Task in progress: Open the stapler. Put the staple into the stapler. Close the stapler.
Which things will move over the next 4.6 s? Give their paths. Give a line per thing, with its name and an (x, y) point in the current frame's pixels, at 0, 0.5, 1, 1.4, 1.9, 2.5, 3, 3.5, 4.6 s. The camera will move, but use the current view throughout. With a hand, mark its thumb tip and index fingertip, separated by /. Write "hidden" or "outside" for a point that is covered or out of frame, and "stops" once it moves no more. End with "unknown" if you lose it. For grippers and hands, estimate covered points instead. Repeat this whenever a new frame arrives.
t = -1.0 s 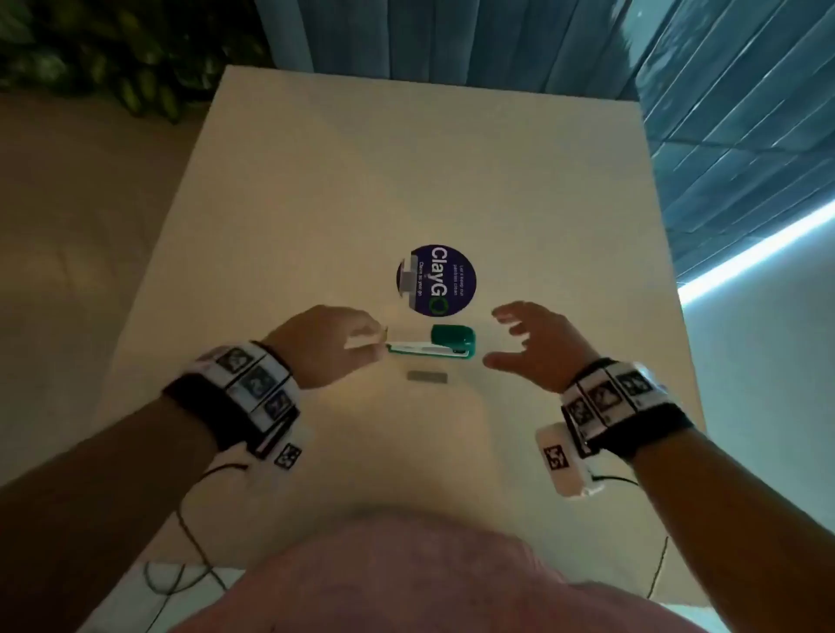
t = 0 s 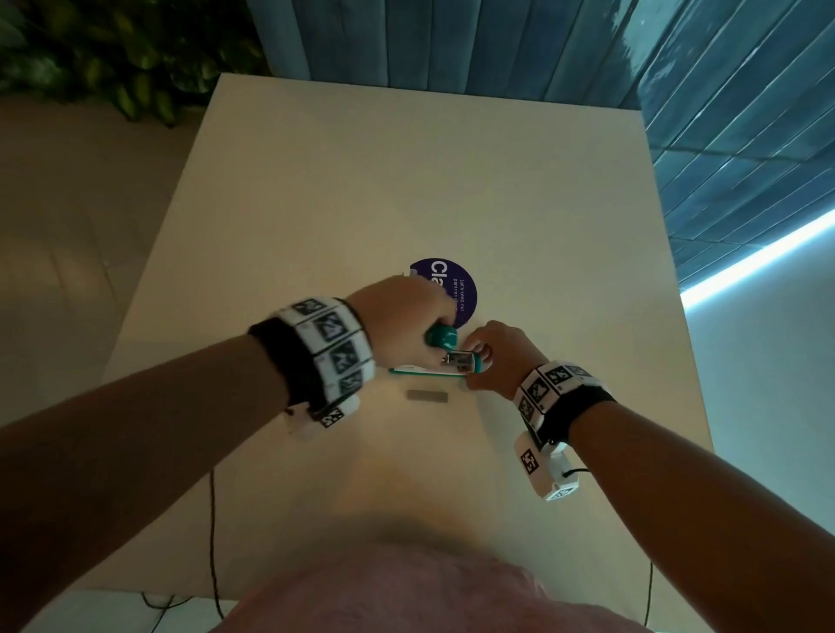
teal and white stapler: (441, 358) (398, 358) (392, 360) (392, 361) (390, 361) (390, 359) (390, 360) (394, 360) (447, 363)
silver strip of staples: (427, 395) (427, 395) (427, 395) (418, 393) (458, 364) (457, 360) (450, 358) hidden hidden
left hand: (450, 356)/(437, 340) (312, 366)/(314, 347) (312, 377)/(320, 351) (313, 377)/(319, 349) (314, 374)/(319, 348) (314, 375)/(319, 348) (313, 375)/(320, 350) (312, 370)/(318, 343) (457, 374)/(463, 347)
right hand: (464, 386)/(465, 354) (465, 385)/(463, 357) (435, 398)/(435, 363) (424, 397)/(422, 392) (450, 362)/(448, 363) (448, 356)/(443, 356) (443, 352)/(435, 354) (463, 377)/(459, 352) (460, 377)/(463, 354)

